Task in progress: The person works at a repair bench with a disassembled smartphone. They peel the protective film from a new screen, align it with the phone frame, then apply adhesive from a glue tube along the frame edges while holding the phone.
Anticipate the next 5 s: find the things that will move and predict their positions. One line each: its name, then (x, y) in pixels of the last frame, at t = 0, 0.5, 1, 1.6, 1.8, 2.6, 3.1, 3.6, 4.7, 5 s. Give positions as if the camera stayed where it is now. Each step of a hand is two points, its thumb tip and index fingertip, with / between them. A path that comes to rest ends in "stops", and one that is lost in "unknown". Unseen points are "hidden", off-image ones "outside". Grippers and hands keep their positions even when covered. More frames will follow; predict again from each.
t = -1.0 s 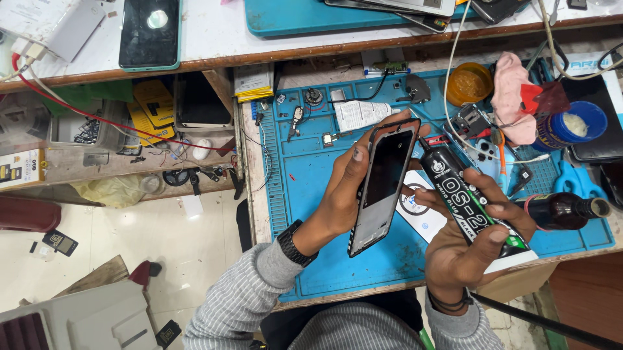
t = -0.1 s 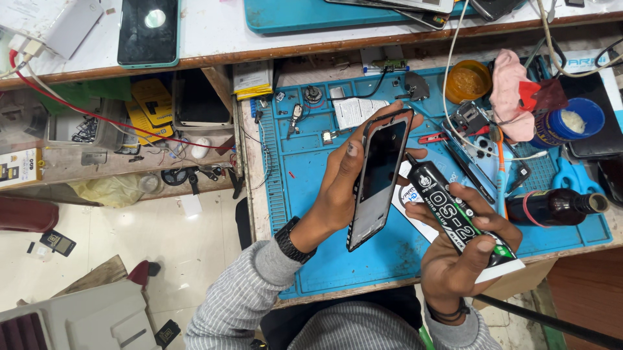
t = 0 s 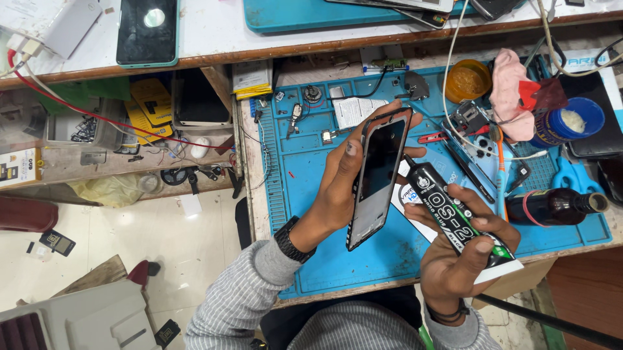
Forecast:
smartphone frame: (380, 178) (375, 177) (374, 176) (366, 168) (363, 165) (349, 153) (331, 147) stops
black OS-21 glue tube: (453, 218) (444, 225) (442, 229) (436, 237) (434, 238) (427, 247) (486, 269) (505, 261) (454, 272) (455, 272)
left hand: (349, 142)/(396, 104) (345, 142)/(390, 102) (341, 142)/(385, 105) (331, 138)/(371, 93) (328, 136)/(366, 93) (309, 135)/(342, 87) (269, 121)/(326, 76) (270, 111)/(335, 75) (274, 126)/(337, 81) (273, 126)/(334, 80)
right hand: (484, 233)/(483, 215) (477, 240)/(475, 222) (473, 244)/(474, 224) (464, 252)/(464, 230) (460, 254)/(461, 232) (453, 261)/(452, 240) (544, 273)/(506, 265) (566, 285)/(526, 259) (491, 294)/(483, 272) (492, 294)/(483, 271)

